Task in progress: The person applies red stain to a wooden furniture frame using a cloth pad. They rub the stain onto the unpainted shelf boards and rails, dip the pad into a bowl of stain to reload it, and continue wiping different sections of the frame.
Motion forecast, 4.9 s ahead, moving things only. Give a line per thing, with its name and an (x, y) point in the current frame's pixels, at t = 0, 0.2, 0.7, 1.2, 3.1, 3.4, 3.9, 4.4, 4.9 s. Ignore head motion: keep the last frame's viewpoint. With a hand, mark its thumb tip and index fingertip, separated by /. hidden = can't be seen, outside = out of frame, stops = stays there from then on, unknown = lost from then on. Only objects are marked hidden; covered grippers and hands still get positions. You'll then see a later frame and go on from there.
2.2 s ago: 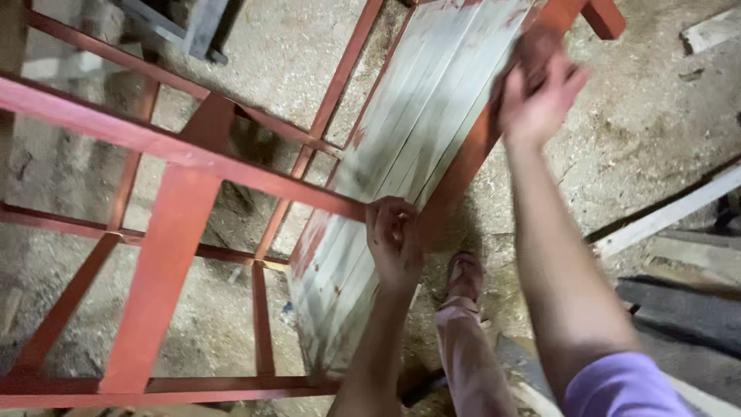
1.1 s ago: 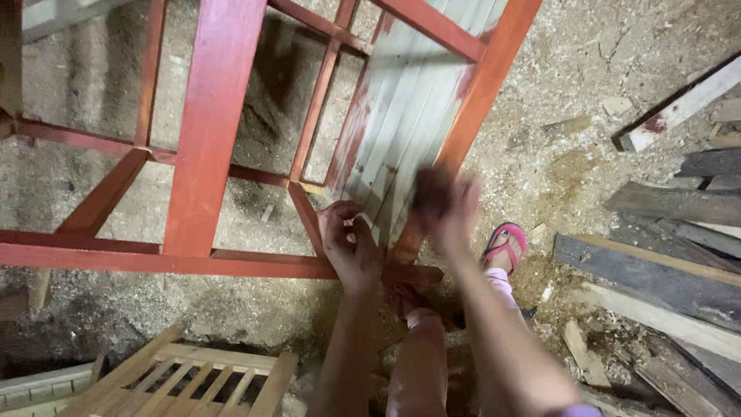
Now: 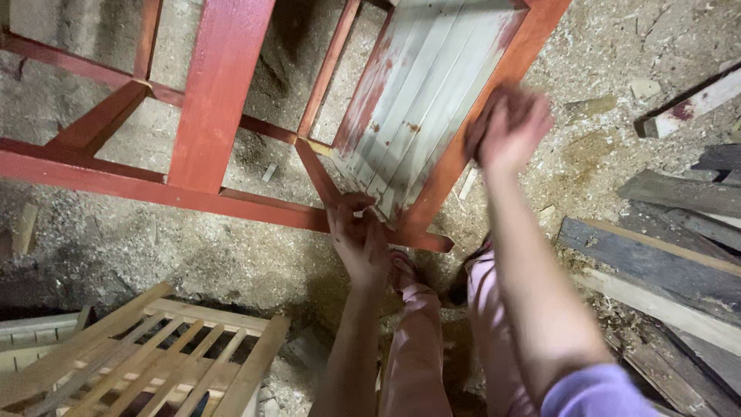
red-stained cloth pad: (498, 114) (503, 109) (433, 222) (437, 201) (428, 201) (421, 256) (427, 242) (439, 240) (431, 222)
left hand: (365, 218)/(369, 203) (373, 214)/(376, 202) (373, 200)/(378, 191) (371, 209)/(373, 192) (351, 205)/(358, 193) (351, 197)/(358, 188) (368, 208)/(376, 196) (374, 211)/(380, 200) (381, 206)/(388, 197)
right hand: (499, 106)/(525, 94) (496, 121)/(526, 103) (464, 207)/(459, 210) (438, 200)/(456, 185) (436, 199)/(450, 191) (418, 270)/(427, 254) (420, 258)/(433, 241) (430, 225)/(428, 216) (418, 219)/(427, 203)

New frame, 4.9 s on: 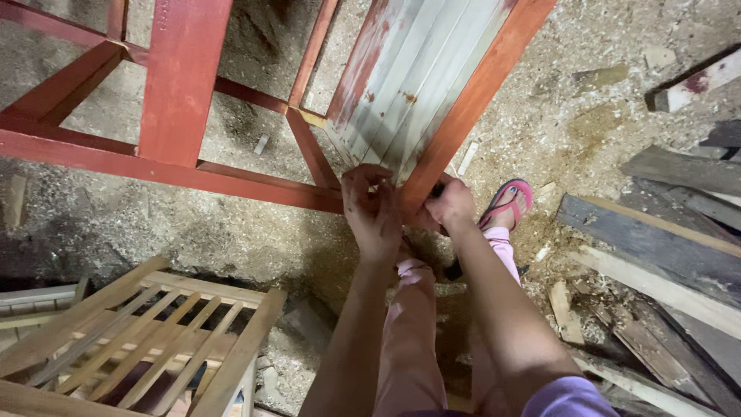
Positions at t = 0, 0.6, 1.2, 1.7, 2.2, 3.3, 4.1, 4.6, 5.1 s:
red-stained cloth pad: (434, 199) (436, 206) (471, 199) (428, 180) outside outside outside outside outside
left hand: (380, 185)/(387, 176) (391, 191)/(398, 178) (369, 187)/(377, 178) (369, 189)/(376, 182) (427, 128)/(436, 117) outside outside outside outside
right hand: (421, 195)/(431, 179) (424, 208)/(436, 196) (471, 203)/(479, 199) (421, 194)/(436, 173) (527, 18)/outside outside outside outside outside

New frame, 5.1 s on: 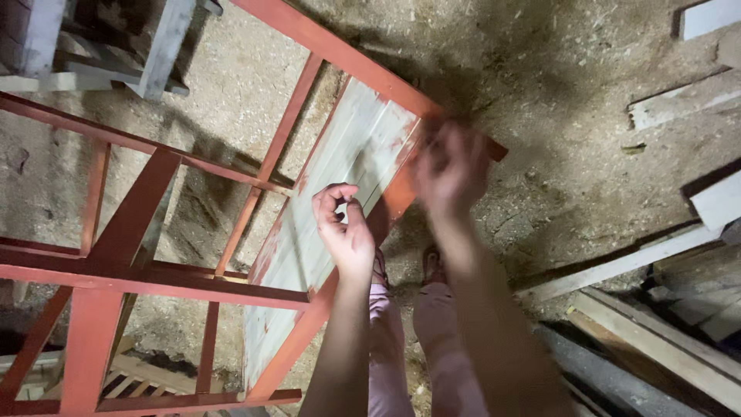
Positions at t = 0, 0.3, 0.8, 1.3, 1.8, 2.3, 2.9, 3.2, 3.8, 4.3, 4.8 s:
red-stained cloth pad: (442, 145) (507, 79) (529, 167) (477, 129) (531, 219) (394, 263) outside outside outside outside outside
left hand: (350, 207)/(353, 192) (364, 195)/(368, 181) (403, 202)/(409, 187) (418, 206)/(427, 188) (385, 239)/(382, 222) (337, 289)/(330, 273) outside/(210, 390) outside outside outside outside
right hand: (426, 151)/(438, 144) (485, 78)/(517, 68) (510, 167)/(526, 155) (469, 145)/(485, 123) (517, 182)/(527, 177) (392, 238)/(397, 224) outside/(205, 391) outside outside outside outside

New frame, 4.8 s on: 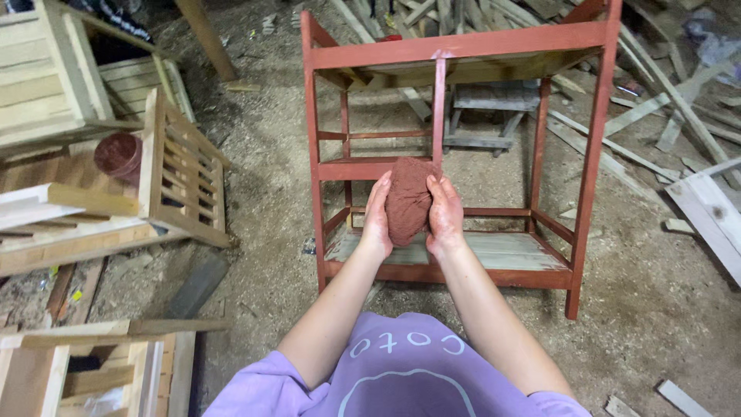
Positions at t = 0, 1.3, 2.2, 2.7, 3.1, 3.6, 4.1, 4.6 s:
red-stained cloth pad: (409, 199) (622, 262) (723, 186) (697, 118) (671, 102) (586, 100) (539, 90) (530, 99)
left hand: (383, 180)/(393, 170) (595, 234)/(602, 234) (676, 177)/(697, 172) (666, 113)/(657, 114) (643, 101)/(643, 102) (581, 123)/(565, 128) (557, 140)/(551, 142) (540, 162)/(536, 161)
right hand: (431, 179)/(424, 171) (662, 250)/(662, 241) outside (706, 116)/(707, 93) (678, 95)/(671, 81) (587, 113)/(578, 88) (524, 98)/(526, 77) (519, 110)/(516, 96)

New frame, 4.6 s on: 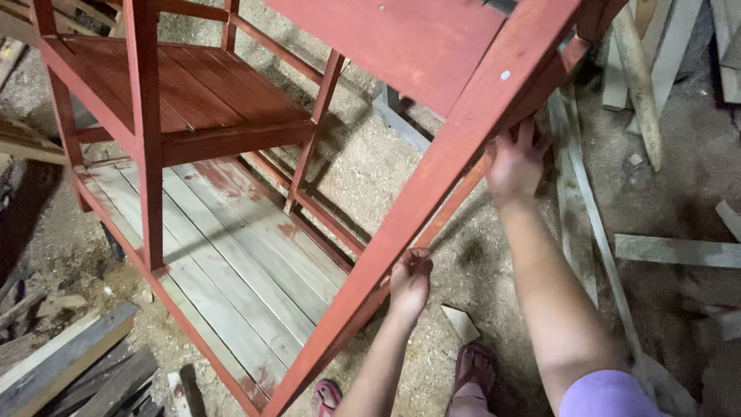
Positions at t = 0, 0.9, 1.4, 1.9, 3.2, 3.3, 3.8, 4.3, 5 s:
red-stained cloth pad: (514, 137) (407, 285) (364, 345) hidden outside outside outside outside outside
left hand: (429, 257)/(430, 250) (377, 303)/(375, 294) (364, 379)/(371, 369) (366, 378)/(373, 364) (307, 377)/(296, 326) (257, 393)/(271, 332) outside/(23, 353) outside outside
right hand: (484, 144)/(491, 115) (382, 289)/(387, 268) (352, 348)/(348, 335) (384, 279)/(393, 270) (385, 414)/(387, 373) outside/(351, 381) outside outside outside

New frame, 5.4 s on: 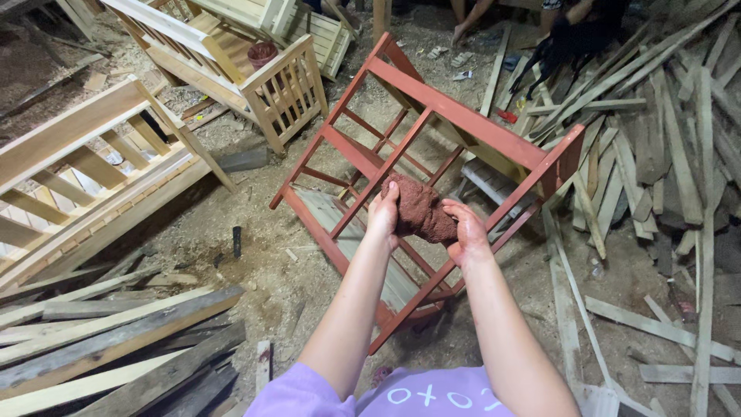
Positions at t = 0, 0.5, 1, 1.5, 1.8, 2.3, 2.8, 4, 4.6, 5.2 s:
red-stained cloth pad: (421, 210) (423, 232) (450, 268) (419, 262) (355, 240) (297, 185) (267, 118) (256, 60) (254, 25) (268, 49)
left hand: (392, 179)/(400, 178) (392, 199)/(405, 202) (406, 234)/(431, 239) (413, 249)/(396, 235) (346, 231)/(336, 223) (259, 173)/(265, 176) (229, 112)/(237, 117) (226, 56)/(236, 64) (243, 17)/(249, 28) (247, 48)/(249, 59)
right hand: (446, 206)/(444, 197) (450, 224)/(434, 221) (494, 252)/(457, 238) (440, 265)/(427, 247) (374, 243)/(369, 226) (321, 177)/(311, 177) (286, 111)/(281, 114) (268, 57)/(268, 59) (256, 10)/(261, 18) (269, 48)/(271, 44)

